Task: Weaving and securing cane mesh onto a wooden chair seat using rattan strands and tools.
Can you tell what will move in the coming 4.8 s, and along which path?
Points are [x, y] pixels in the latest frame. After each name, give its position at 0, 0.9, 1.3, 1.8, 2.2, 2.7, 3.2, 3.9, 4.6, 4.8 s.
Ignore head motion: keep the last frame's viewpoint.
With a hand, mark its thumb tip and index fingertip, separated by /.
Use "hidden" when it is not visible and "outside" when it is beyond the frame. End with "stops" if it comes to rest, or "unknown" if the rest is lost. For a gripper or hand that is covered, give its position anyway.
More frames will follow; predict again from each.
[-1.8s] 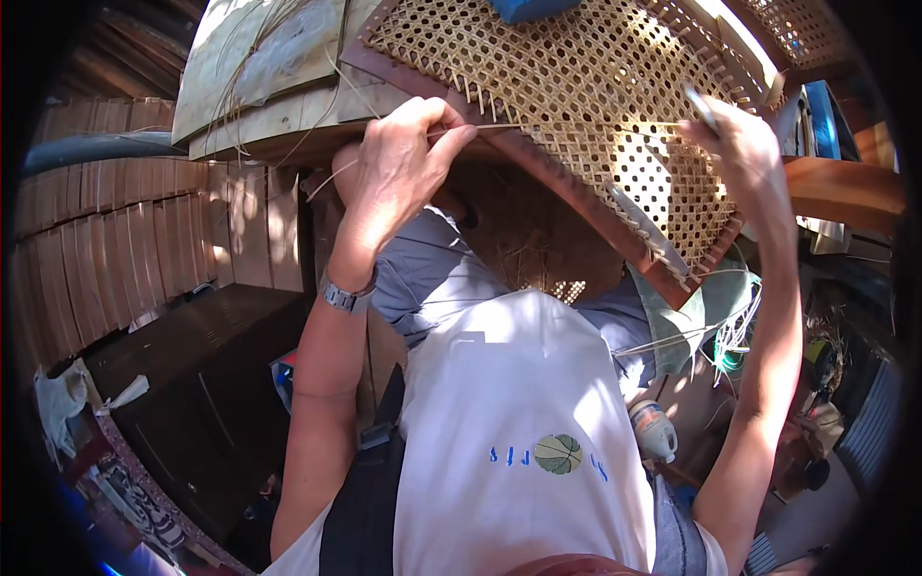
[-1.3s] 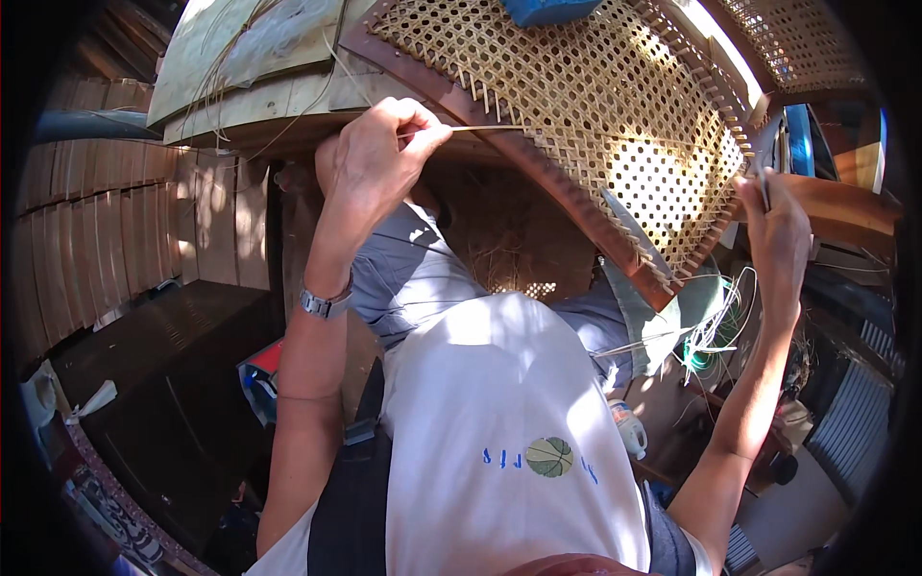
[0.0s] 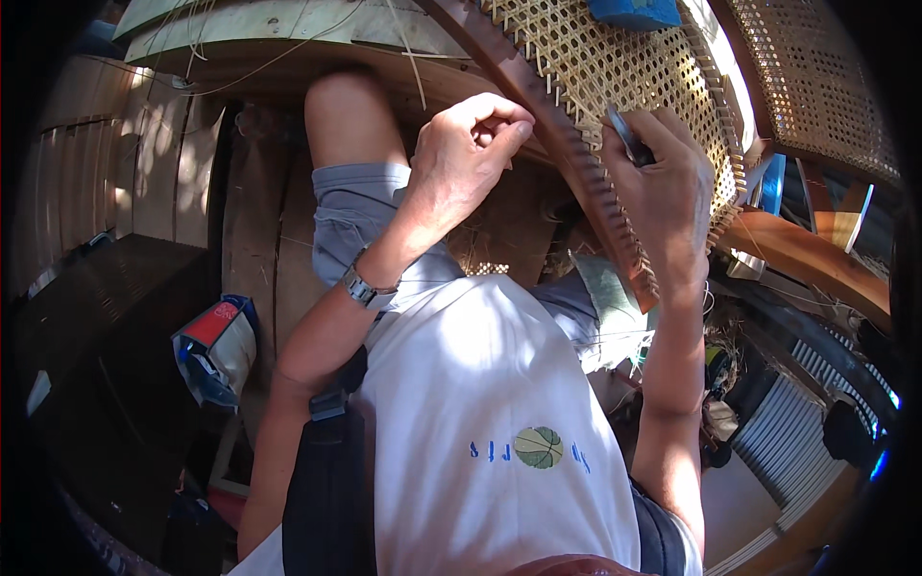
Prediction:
small metal hand tool: [625, 135] [575, 106] [591, 115] [666, 162] [696, 199] [707, 214] [711, 209] [708, 206] [701, 191] [702, 189]
long thin rattan strand: [555, 127] [558, 119] [566, 118] [607, 148] [617, 159] [625, 172] [628, 166] [634, 157] [643, 155] [646, 157]
left hand: [528, 130]/[525, 125] [543, 133]/[545, 117] [556, 125]/[558, 114] [557, 127]/[556, 118] [549, 119]/[547, 116] [532, 168]/[554, 128] [530, 169]/[551, 124] [547, 111]/[555, 101] [539, 115]/[556, 103] [544, 114]/[564, 106]
right hand: [614, 135]/[619, 120] [588, 121]/[597, 113] [591, 127]/[602, 109] [639, 169]/[661, 165] [685, 193]/[699, 197] [686, 209]/[699, 217] [689, 203]/[701, 214] [688, 194]/[700, 210] [691, 189]/[701, 181] [690, 189]/[699, 177]

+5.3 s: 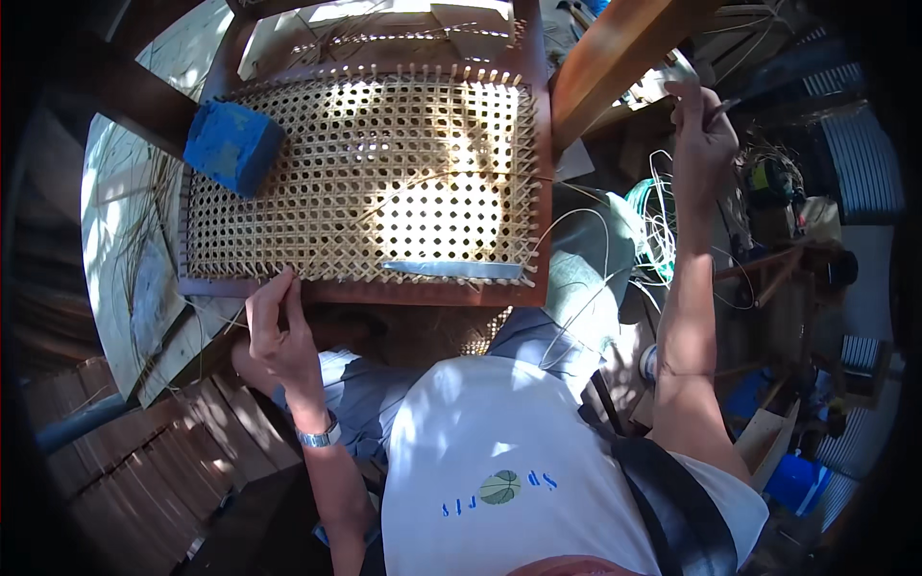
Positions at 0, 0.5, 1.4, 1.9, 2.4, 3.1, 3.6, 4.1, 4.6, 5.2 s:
wooden-handled claw hammer: hidden hidden [471, 242] [356, 268] [363, 296] [651, 97] hidden hidden hidden hidden
small metal hand tool: [720, 109] hidden hidden hidden hidden hidden hidden [742, 176] [767, 243] [396, 187]
long thin rattan strand: [483, 174] [507, 180] hidden hidden hidden hidden [417, 180] [451, 131] [612, 71] [301, 282]
left hand: [292, 283]/[286, 270] [290, 282]/[281, 269] [299, 269]/[256, 264] [308, 272]/[262, 266] [304, 309]/[282, 298] [273, 279]/[268, 262] [388, 205]/[380, 200] [410, 179]/[398, 187] [407, 85]/[433, 113] [182, 307]/[198, 293]
right hand: [686, 89]/[667, 90] [625, 53]/[630, 55] [526, 326]/[526, 272] [446, 342]/[417, 301] [447, 336]/[411, 312] [648, 119]/[658, 102] [634, 57]/[636, 50] [700, 150]/[694, 135] [834, 235]/[757, 130] [415, 197]/[429, 180]

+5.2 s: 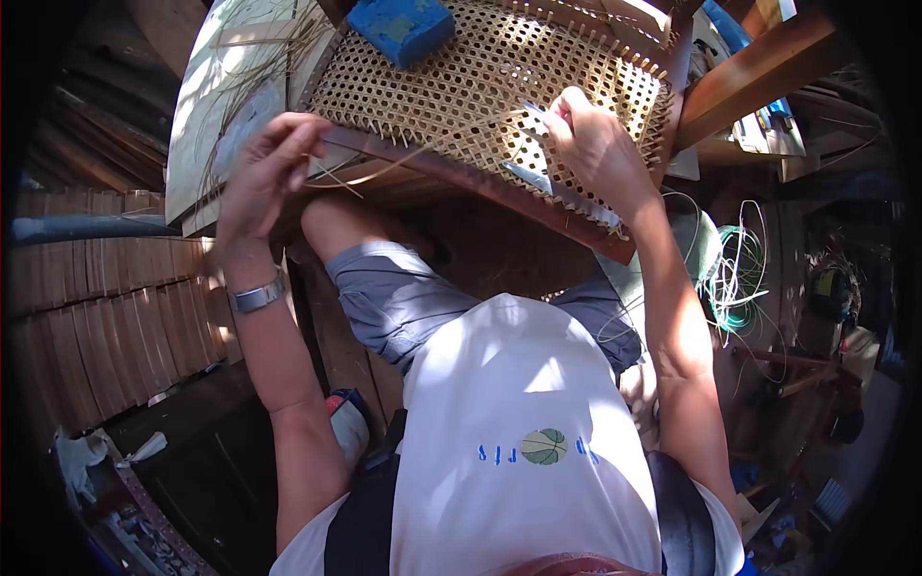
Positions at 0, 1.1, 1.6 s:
long thin rattan strand: [425, 148] [464, 171] [476, 152]
left hand: [298, 126]/[317, 123] [476, 112]/[468, 111] [492, 116]/[476, 106]
right hand: [551, 124]/[564, 118] [532, 114]/[541, 105] [519, 115]/[542, 111]

